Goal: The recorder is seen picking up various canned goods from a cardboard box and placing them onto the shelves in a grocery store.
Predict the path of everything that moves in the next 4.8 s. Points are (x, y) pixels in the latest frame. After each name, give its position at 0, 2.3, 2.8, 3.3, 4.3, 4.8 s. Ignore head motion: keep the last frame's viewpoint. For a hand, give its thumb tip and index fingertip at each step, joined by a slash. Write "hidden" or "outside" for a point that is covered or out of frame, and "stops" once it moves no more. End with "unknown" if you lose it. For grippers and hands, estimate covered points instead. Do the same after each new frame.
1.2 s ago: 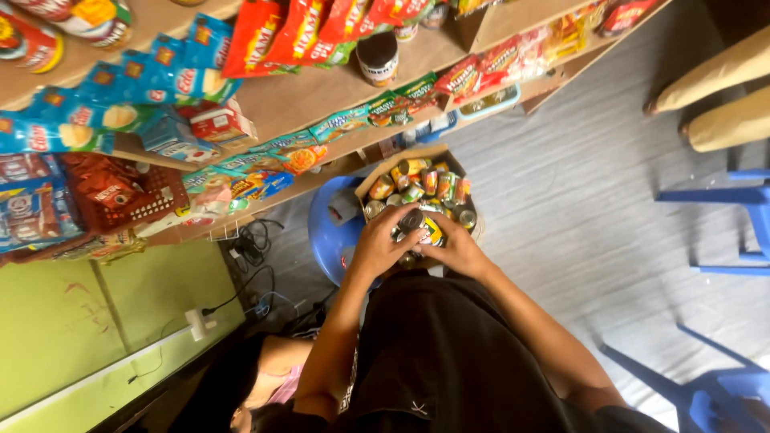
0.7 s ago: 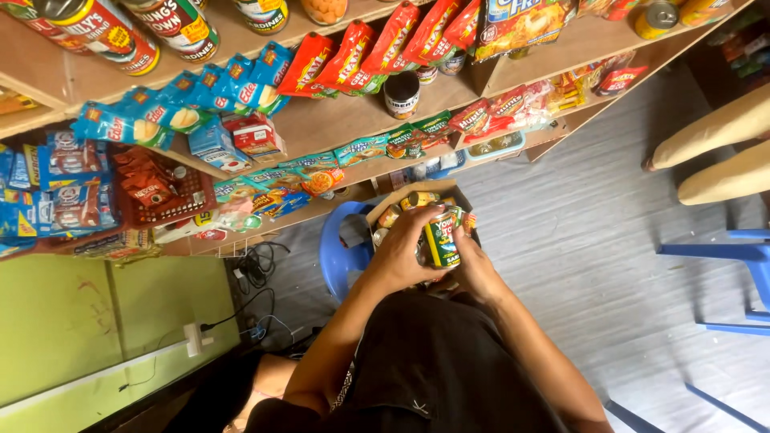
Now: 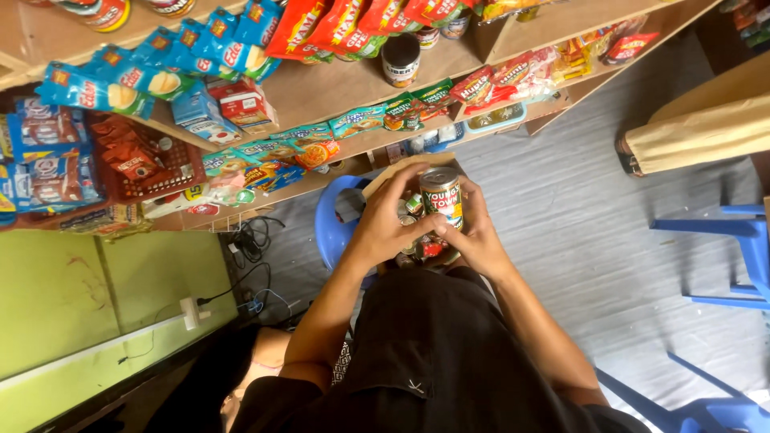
left hand: (442, 218)/(423, 162) outside unknown
right hand: (436, 226)/(450, 178) (410, 202)/(407, 165) (409, 203)/(405, 170) (418, 203)/(417, 176) (448, 219)/(448, 209) (461, 219)/(460, 208)

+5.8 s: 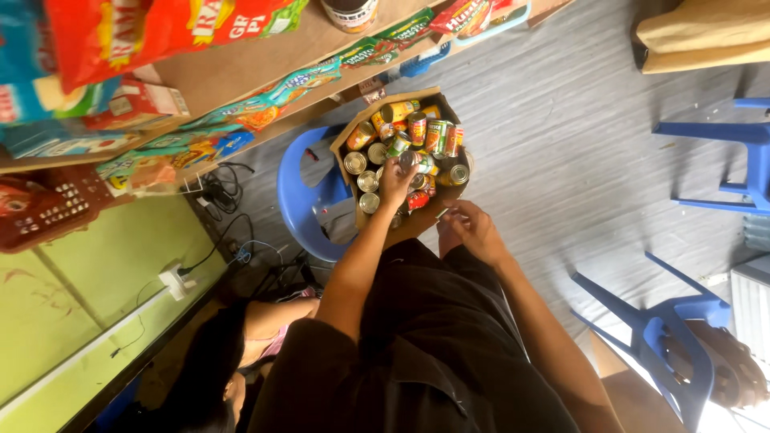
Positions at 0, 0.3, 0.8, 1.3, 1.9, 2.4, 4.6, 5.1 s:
green Young's Town sardine can: (416, 162) (413, 195) (393, 241) (394, 273) (393, 266) (388, 250) hidden hidden
left hand: (416, 166)/(404, 158) (402, 205)/(397, 177) (378, 250)/(376, 210) (375, 270)/(371, 230) (359, 262)/(365, 217) (380, 273)/(364, 228) unknown
right hand: (448, 217)/(446, 202) (437, 212)/(443, 182) (406, 260)/(405, 221) (389, 290)/(401, 268) (393, 287)/(406, 243) (413, 272)/(407, 229) (398, 253)/(391, 220) (400, 250)/(392, 218)

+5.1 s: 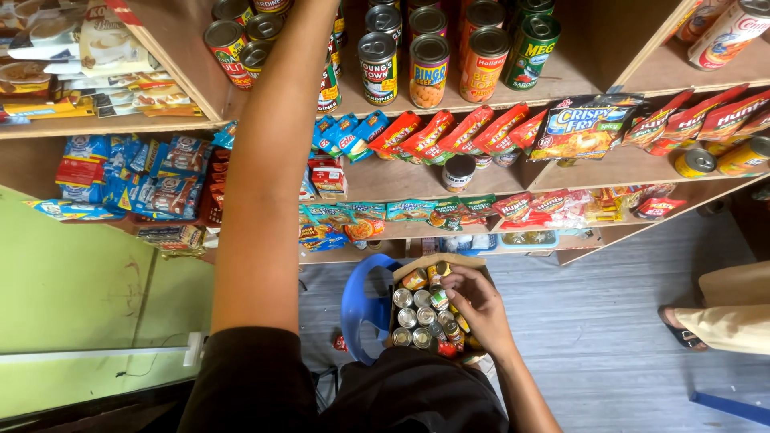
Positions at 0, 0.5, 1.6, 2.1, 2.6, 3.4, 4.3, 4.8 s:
small yellow can: hidden hidden (492, 319) (492, 319) (491, 312) (491, 292) (477, 289) (484, 308)
right hand: (449, 293)/(451, 270) (447, 288)/(448, 268) (472, 304)/(465, 308) (500, 320)/(506, 316) (490, 328)/(494, 307) (491, 297)/(496, 285) (467, 316)/(488, 278) (476, 325)/(492, 296)

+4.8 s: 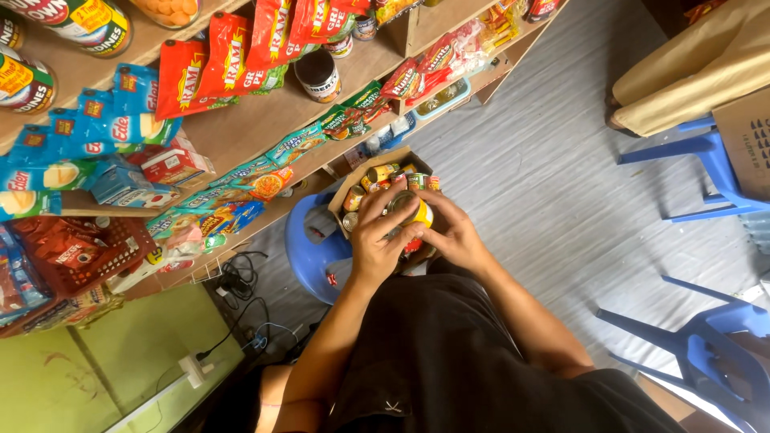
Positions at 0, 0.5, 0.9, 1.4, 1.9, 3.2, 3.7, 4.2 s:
small yellow can: (413, 212) (440, 207) (434, 220) (442, 206) (411, 208) (506, 47) hidden hidden
left hand: (421, 224)/(415, 197) (394, 227)/(387, 248) (410, 232)/(420, 201) (410, 233)/(407, 229) (406, 210)/(403, 185) (497, 93)/(483, 66) (483, 107)/(473, 92) (471, 118)/(461, 104)
right hand: (416, 230)/(418, 193) (464, 214)/(446, 189) (466, 204)/(430, 195) (472, 194)/(442, 189) (428, 215)/(430, 172) (497, 69)/(513, 35) unknown

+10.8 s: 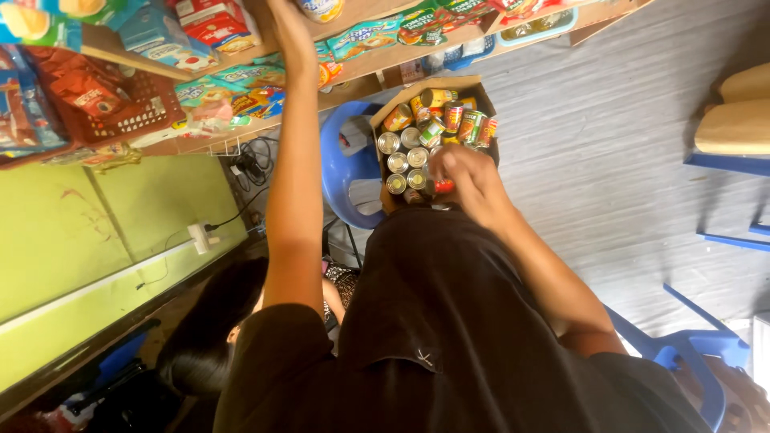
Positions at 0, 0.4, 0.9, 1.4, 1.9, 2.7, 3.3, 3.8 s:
blue, white and yellow can: (320, 7) (295, 0) stops
green and orange Fresca can: (470, 126) (470, 126) (470, 126) (470, 126) (463, 102) (466, 115) (497, 126) (554, 131)
left hand: outside/(293, 2) (379, 129)/(379, 118) (419, 149)/(414, 140) (430, 153)/(426, 153) (420, 163)/(418, 154) (439, 145)/(428, 127) (463, 111)/(466, 109) (504, 124)/(511, 98)
right hand: (447, 154)/(440, 175) (649, 275)/(613, 294) (494, 184)/(492, 193) (453, 149)/(464, 128) (457, 134)/(466, 91) (459, 155)/(468, 105) (459, 163)/(487, 100) (481, 163)/(510, 97)

